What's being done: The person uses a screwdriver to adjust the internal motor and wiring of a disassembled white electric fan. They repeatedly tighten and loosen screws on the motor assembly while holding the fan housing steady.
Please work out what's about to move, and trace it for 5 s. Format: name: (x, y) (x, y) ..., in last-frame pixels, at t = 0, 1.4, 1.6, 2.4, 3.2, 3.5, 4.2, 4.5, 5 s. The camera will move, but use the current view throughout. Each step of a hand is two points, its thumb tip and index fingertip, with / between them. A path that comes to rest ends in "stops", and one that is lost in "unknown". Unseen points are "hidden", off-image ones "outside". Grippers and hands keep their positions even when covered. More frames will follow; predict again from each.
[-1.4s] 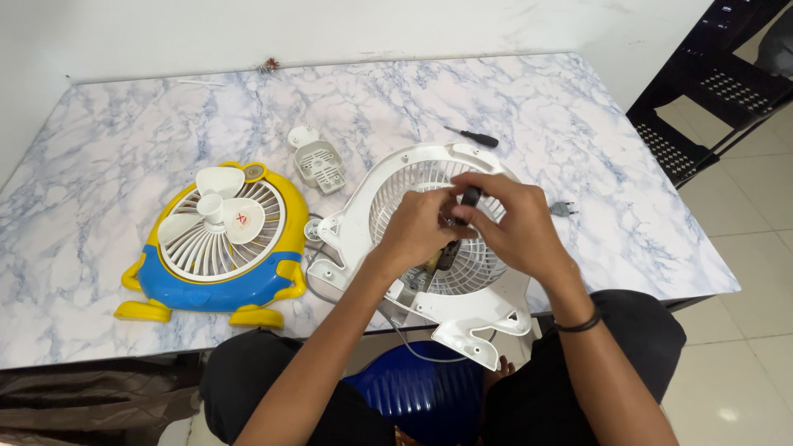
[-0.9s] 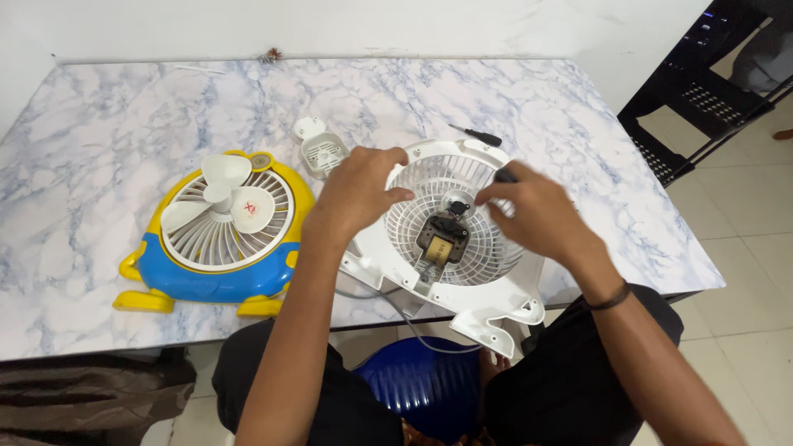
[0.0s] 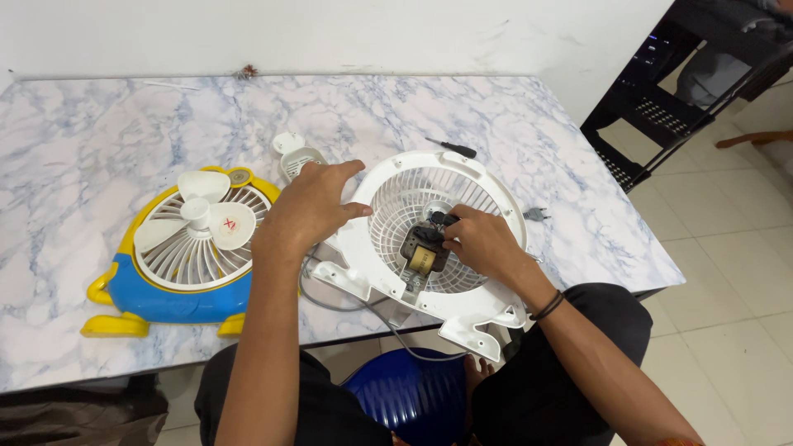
left hand: (372, 214)/(362, 166) (375, 232)/(371, 191) (381, 229)/(376, 185) (391, 234)/(393, 192) (407, 227)/(407, 209) (420, 237)/(420, 228) (408, 226)/(404, 215) (401, 218)/(398, 207) (400, 220)/(397, 207)

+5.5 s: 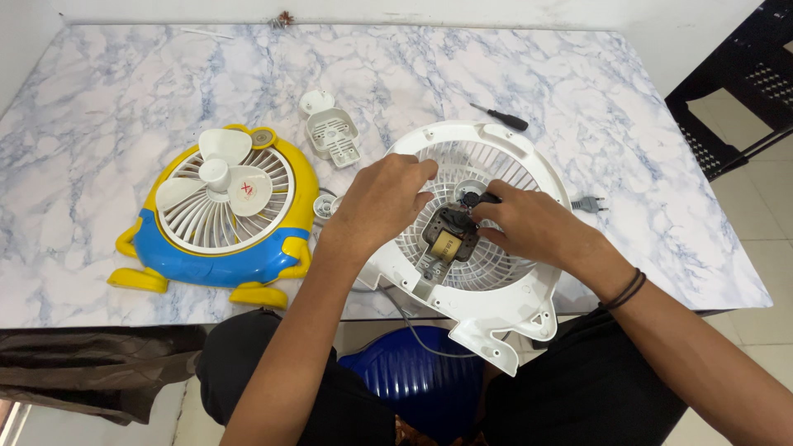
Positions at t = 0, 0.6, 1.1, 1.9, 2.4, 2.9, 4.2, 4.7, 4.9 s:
left hand: (429, 197)/(425, 183) (429, 199)/(426, 184) (429, 198)/(425, 183) (448, 222)/(456, 217) (447, 225)/(445, 224) (445, 229)/(445, 224) stops

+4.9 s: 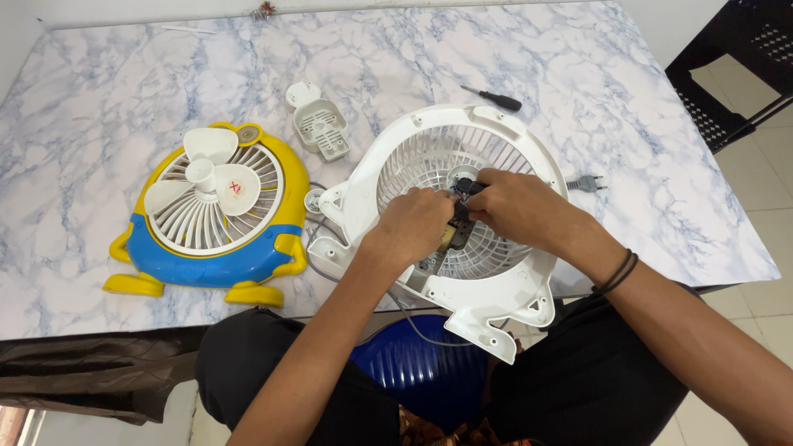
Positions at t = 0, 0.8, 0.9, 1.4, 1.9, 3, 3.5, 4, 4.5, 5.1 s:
large black-handled screwdriver: (473, 188) (475, 187) (475, 188) (477, 183) (475, 184) (480, 184) (471, 191) (483, 181) (503, 170) (489, 176)
right hand: (471, 219)/(474, 213) (471, 219)/(473, 210) (475, 220)/(466, 211) (472, 220)/(477, 207) (471, 217)/(477, 210) (472, 219)/(472, 209) (477, 221)/(467, 217) (475, 218)/(475, 202) (487, 208)/(501, 198) (482, 211)/(482, 198)

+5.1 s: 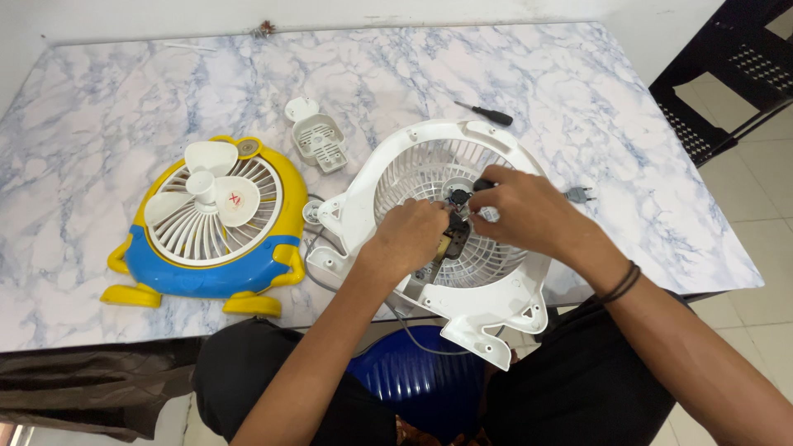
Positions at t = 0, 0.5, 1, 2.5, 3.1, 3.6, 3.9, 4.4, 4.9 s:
large black-handled screwdriver: (482, 187) (493, 181) (498, 186) (496, 181) (496, 182) (488, 194) (477, 196) (465, 194) (476, 176)
black motor bearing bracket: (456, 222) (456, 222) (456, 222) (456, 222) (456, 222) (456, 222) (456, 222) (449, 217) (454, 205)
left hand: (432, 230)/(436, 223) (448, 208)/(449, 189) (341, 171)/(356, 153) (302, 211)/(305, 203) (306, 210)/(309, 203) (312, 192)/(306, 192) (402, 188)/(394, 192) (431, 245)/(422, 237) (433, 225)/(420, 216)
right hand: (475, 221)/(475, 209) (471, 216)/(465, 199) (473, 217)/(473, 204) (480, 213)/(476, 202) (474, 214)/(476, 204) (481, 227)/(471, 215) (473, 227)/(467, 216) (451, 235)/(462, 216) (456, 226)/(461, 197)

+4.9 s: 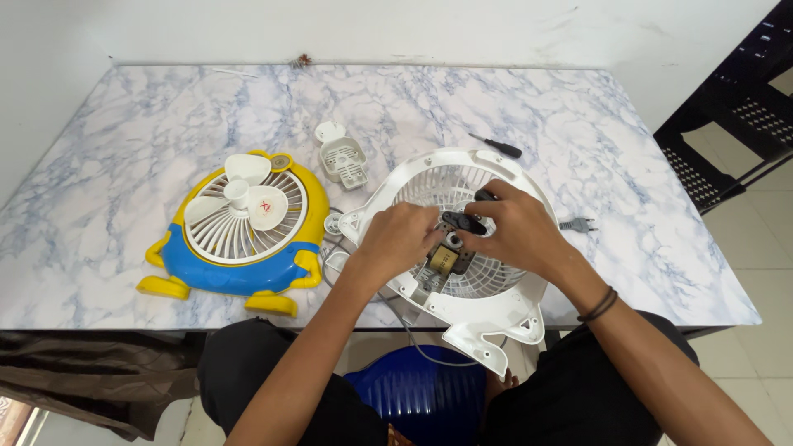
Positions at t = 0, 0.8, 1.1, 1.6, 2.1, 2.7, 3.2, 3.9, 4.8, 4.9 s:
white fan housing with motor: (456, 245) (456, 245) (456, 245) (456, 245) (483, 240) (490, 237) (481, 240) (487, 234) (469, 256) (470, 255)
large black-handled screwdriver: (483, 196) (494, 193) (492, 198) (503, 207) (523, 193) (549, 176) (497, 202) (545, 163) (529, 191) (525, 196)
black motor bearing bracket: (462, 222) (308, 216) (312, 223) (316, 200) (328, 201) (331, 206) (334, 204) stops
left hand: (442, 238)/(431, 229) (296, 217)/(296, 207) (299, 217)/(301, 213) (303, 204)/(305, 200) (315, 207)/(316, 197) (312, 203)/(318, 202) (341, 199)/(345, 191) (421, 242)/(435, 206) (410, 231)/(426, 199) (431, 233)/(442, 205)
right hand: (464, 240)/(469, 214) (472, 221)/(471, 210) (475, 226)/(471, 214) (486, 257)/(482, 218) (553, 231)/(533, 204) (532, 199)/(536, 162) (495, 205)/(493, 196) (539, 168)/(544, 158) (523, 165)/(531, 165) (514, 171)/(524, 173)

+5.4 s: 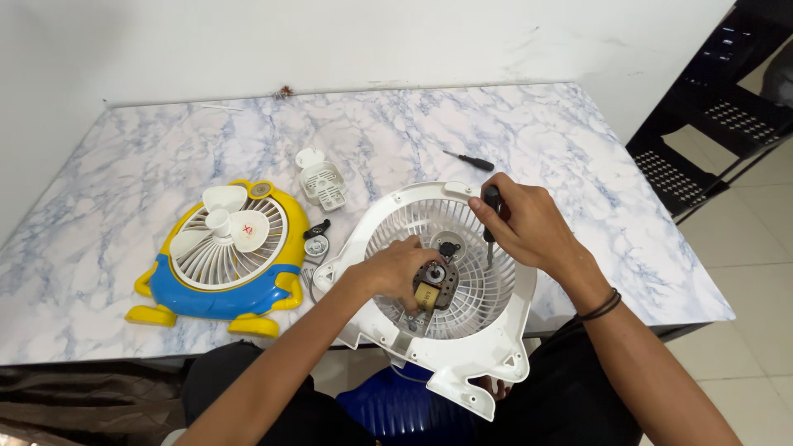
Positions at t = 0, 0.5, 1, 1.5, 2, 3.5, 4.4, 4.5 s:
white fan housing with motor: (437, 279) (440, 278) (442, 277) (445, 277) (439, 284) (446, 278) (471, 262) (477, 259)
large black-handled screwdriver: (491, 223) (497, 223) (496, 225) (487, 231) (492, 231) (495, 241) (506, 224) (512, 216)
left hand: (411, 319)/(439, 263) (414, 310)/(443, 264) (420, 317)/(441, 266) (423, 317)/(437, 264) (435, 277)/(438, 272) (327, 182)/(304, 182) (287, 206)/(271, 191) (289, 202)/(283, 185)
right hand: (472, 202)/(490, 207) (476, 204)/(494, 208) (479, 203)/(494, 207) (470, 209)/(483, 209) (472, 211)/(489, 214) (472, 233)/(490, 219) (492, 223)/(500, 201) (500, 217)/(508, 196)

